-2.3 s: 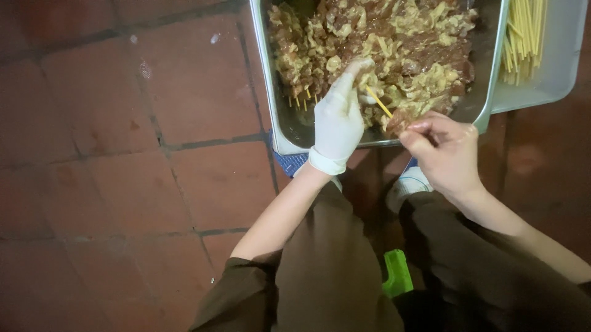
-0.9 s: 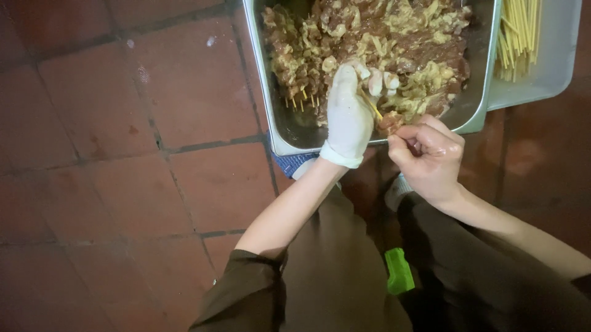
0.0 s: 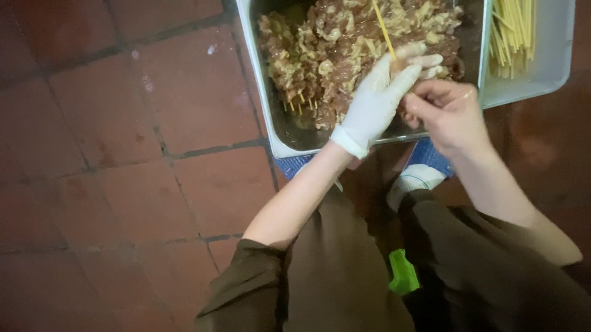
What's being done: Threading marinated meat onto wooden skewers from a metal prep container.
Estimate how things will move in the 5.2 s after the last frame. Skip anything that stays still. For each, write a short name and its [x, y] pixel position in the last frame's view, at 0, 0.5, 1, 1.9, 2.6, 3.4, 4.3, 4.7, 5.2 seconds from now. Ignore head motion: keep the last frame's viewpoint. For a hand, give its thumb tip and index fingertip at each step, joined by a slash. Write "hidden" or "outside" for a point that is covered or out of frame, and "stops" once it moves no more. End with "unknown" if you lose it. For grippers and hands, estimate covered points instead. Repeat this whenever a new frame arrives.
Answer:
wooden skewer with meat: [395, 61] [473, 55] [504, 58] [390, 84] [392, 87] [389, 90] [392, 92] [393, 89] [389, 96]
marinated meat piece: [403, 66] [474, 59] [505, 60] [396, 89] [399, 93] [396, 97] [398, 97] [398, 95] [395, 101]
marinated meat slice: hidden hidden hidden [341, 35] [354, 45] [349, 55] [346, 49] [342, 40] [347, 58]
left hand: [412, 59]/[421, 50] [410, 103]/[411, 99] [439, 43]/[439, 42] [351, 48]/[357, 22] [358, 58]/[372, 28] [343, 56]/[359, 49] [355, 67]/[353, 48] [323, 46]/[329, 36] [332, 50]/[343, 43]
right hand: [406, 98]/[404, 95] [481, 86]/[480, 82] [506, 90]/[503, 87] [411, 114]/[408, 107] [412, 117]/[411, 110] [412, 119]/[411, 113] stops

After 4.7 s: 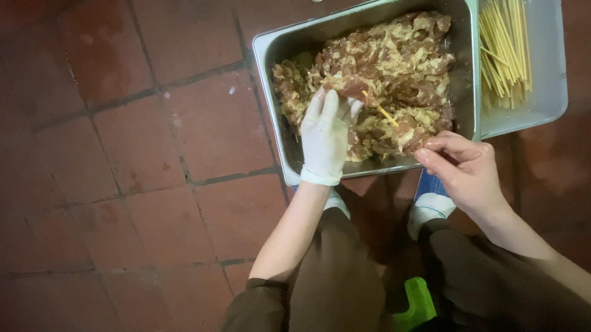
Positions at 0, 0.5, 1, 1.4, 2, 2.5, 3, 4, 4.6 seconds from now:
wooden skewer with meat: [399, 128] [396, 135] [396, 134] [393, 135] [391, 139] [390, 141] [391, 136] [410, 109] [450, 90]
marinated meat piece: [404, 134] [402, 139] [402, 138] [399, 140] [396, 143] [393, 145] hidden hidden hidden
marinated meat slice: [349, 88] [354, 103] [355, 102] [356, 102] [363, 108] [375, 117] [387, 129] [412, 113] [449, 93]
left hand: [332, 93]/[338, 84] [340, 97]/[351, 90] [335, 97]/[350, 93] [342, 97]/[351, 85] [348, 101]/[362, 93] [360, 104]/[373, 102] [378, 112]/[389, 112] [380, 96]/[368, 74] [401, 86]/[412, 72]
right hand: [421, 155]/[420, 152] [419, 159]/[421, 149] [419, 158]/[421, 150] [417, 160]/[419, 151] [412, 162]/[413, 153] [407, 166]/[406, 162] [406, 157]/[407, 154] [422, 149]/[419, 142] [455, 134]/[454, 127]

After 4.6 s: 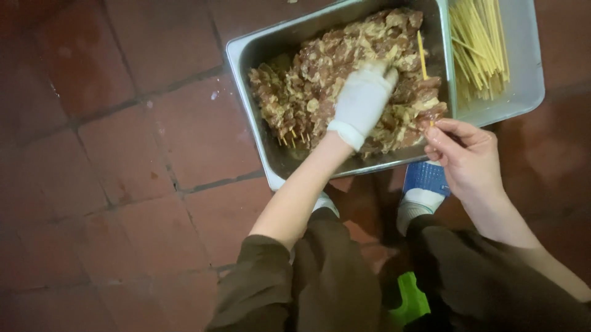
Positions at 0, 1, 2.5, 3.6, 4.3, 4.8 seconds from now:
wooden skewer with meat: [427, 89] [380, 126] [375, 125] [377, 126] [373, 131] [367, 127]
marinated meat slice: [426, 91] [382, 126] [377, 128] [380, 128] [374, 132] hidden
marinated meat strip: hidden [344, 91] [349, 105] [346, 104] [341, 109] [360, 118]
left hand: [379, 86]/[389, 72] [346, 106]/[339, 79] [330, 98]/[346, 84] [332, 100]/[337, 84] [329, 107]/[333, 93] [357, 102]/[375, 104]
right hand: [434, 133]/[433, 125] [405, 158]/[406, 150] [403, 160]/[402, 150] [403, 160]/[403, 151] [401, 159]/[403, 148] [391, 159]/[392, 153]

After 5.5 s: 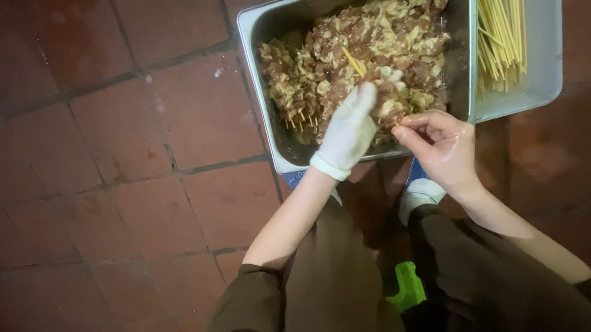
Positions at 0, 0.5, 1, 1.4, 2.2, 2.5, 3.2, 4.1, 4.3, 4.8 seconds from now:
wooden skewer with meat: [380, 100] [378, 97] [377, 99] [375, 107] [456, 70] [456, 70] [430, 84] [396, 111] stops
left hand: [373, 87]/[392, 77] [343, 83]/[373, 73] [394, 115]/[394, 87] [384, 103]/[388, 84] [381, 71]/[378, 60] [401, 113]/[404, 112] [361, 105]/[362, 105] [358, 84]/[357, 58] [351, 78]/[351, 59] [346, 74]/[352, 58]
right hand: [399, 132]/[401, 124] [405, 129]/[409, 119] [398, 139]/[395, 132] [396, 149]/[392, 144] [468, 116]/[468, 109] [467, 115]/[468, 108] [448, 125]/[449, 117] [422, 143]/[424, 136] stops

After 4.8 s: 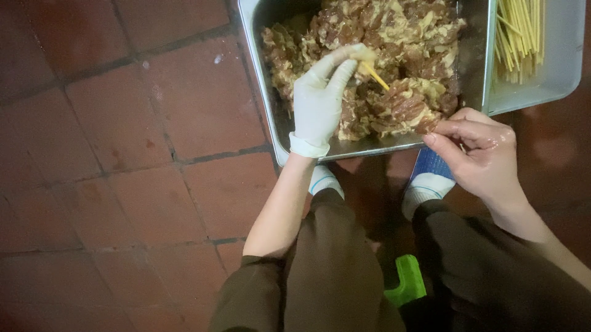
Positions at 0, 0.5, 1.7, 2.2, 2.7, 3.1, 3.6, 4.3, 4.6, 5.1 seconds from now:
wooden skewer with meat: [402, 102] [401, 104] [391, 112] [394, 114] [396, 114] [394, 107] [391, 105] [393, 99] [385, 95] [398, 90]
pale fatty meat piece: [364, 58] [367, 61] [371, 100] [363, 86] [364, 86] [369, 80] [369, 76] [387, 82] [379, 80] [392, 74]
left hand: [352, 62]/[359, 45] [359, 68]/[359, 51] [363, 99]/[374, 84] [352, 85]/[356, 68] [350, 81]/[355, 65] [365, 89]/[376, 67] [351, 68]/[366, 61] [381, 84]/[389, 72] [391, 94]/[385, 70] [413, 106]/[405, 74]
right hand: [429, 139]/[433, 133] [426, 143]/[428, 135] [422, 143]/[424, 134] [425, 149]/[426, 142] [427, 150]/[426, 142] [423, 144]/[425, 138] [416, 140]/[419, 131] [409, 137]/[410, 134] [402, 143]/[400, 133] [410, 139]/[408, 135]

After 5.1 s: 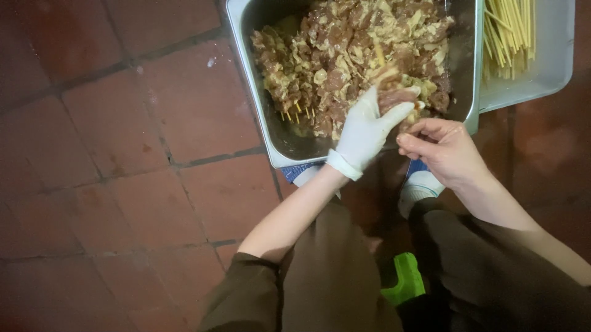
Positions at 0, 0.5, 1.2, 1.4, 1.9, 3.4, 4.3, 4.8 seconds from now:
wooden skewer with meat: [392, 90] [404, 87] [389, 98] [398, 92] [385, 102] [383, 103] [376, 107] [375, 107]
pale fatty meat piece: [385, 74] [398, 67] [374, 87] [386, 75] [370, 87] [373, 92] [365, 95] [367, 97]
marinated meat chunk: hidden [340, 63] [349, 69] [348, 66] [356, 65] [349, 67] [345, 72] [351, 75]
left hand: [406, 106]/[398, 74] [339, 71]/[341, 51] [344, 71]/[344, 51] [351, 80]/[342, 51] [359, 78]/[361, 50] [344, 72]/[347, 56] [334, 71]/[339, 58] [334, 66]/[347, 63]
right hand: [405, 139]/[403, 135] [417, 136]/[415, 130] [422, 138]/[423, 132] [425, 137]/[425, 131] [411, 143]/[411, 139] [417, 145]/[418, 138] [409, 149]/[406, 144] [409, 148]/[411, 141]

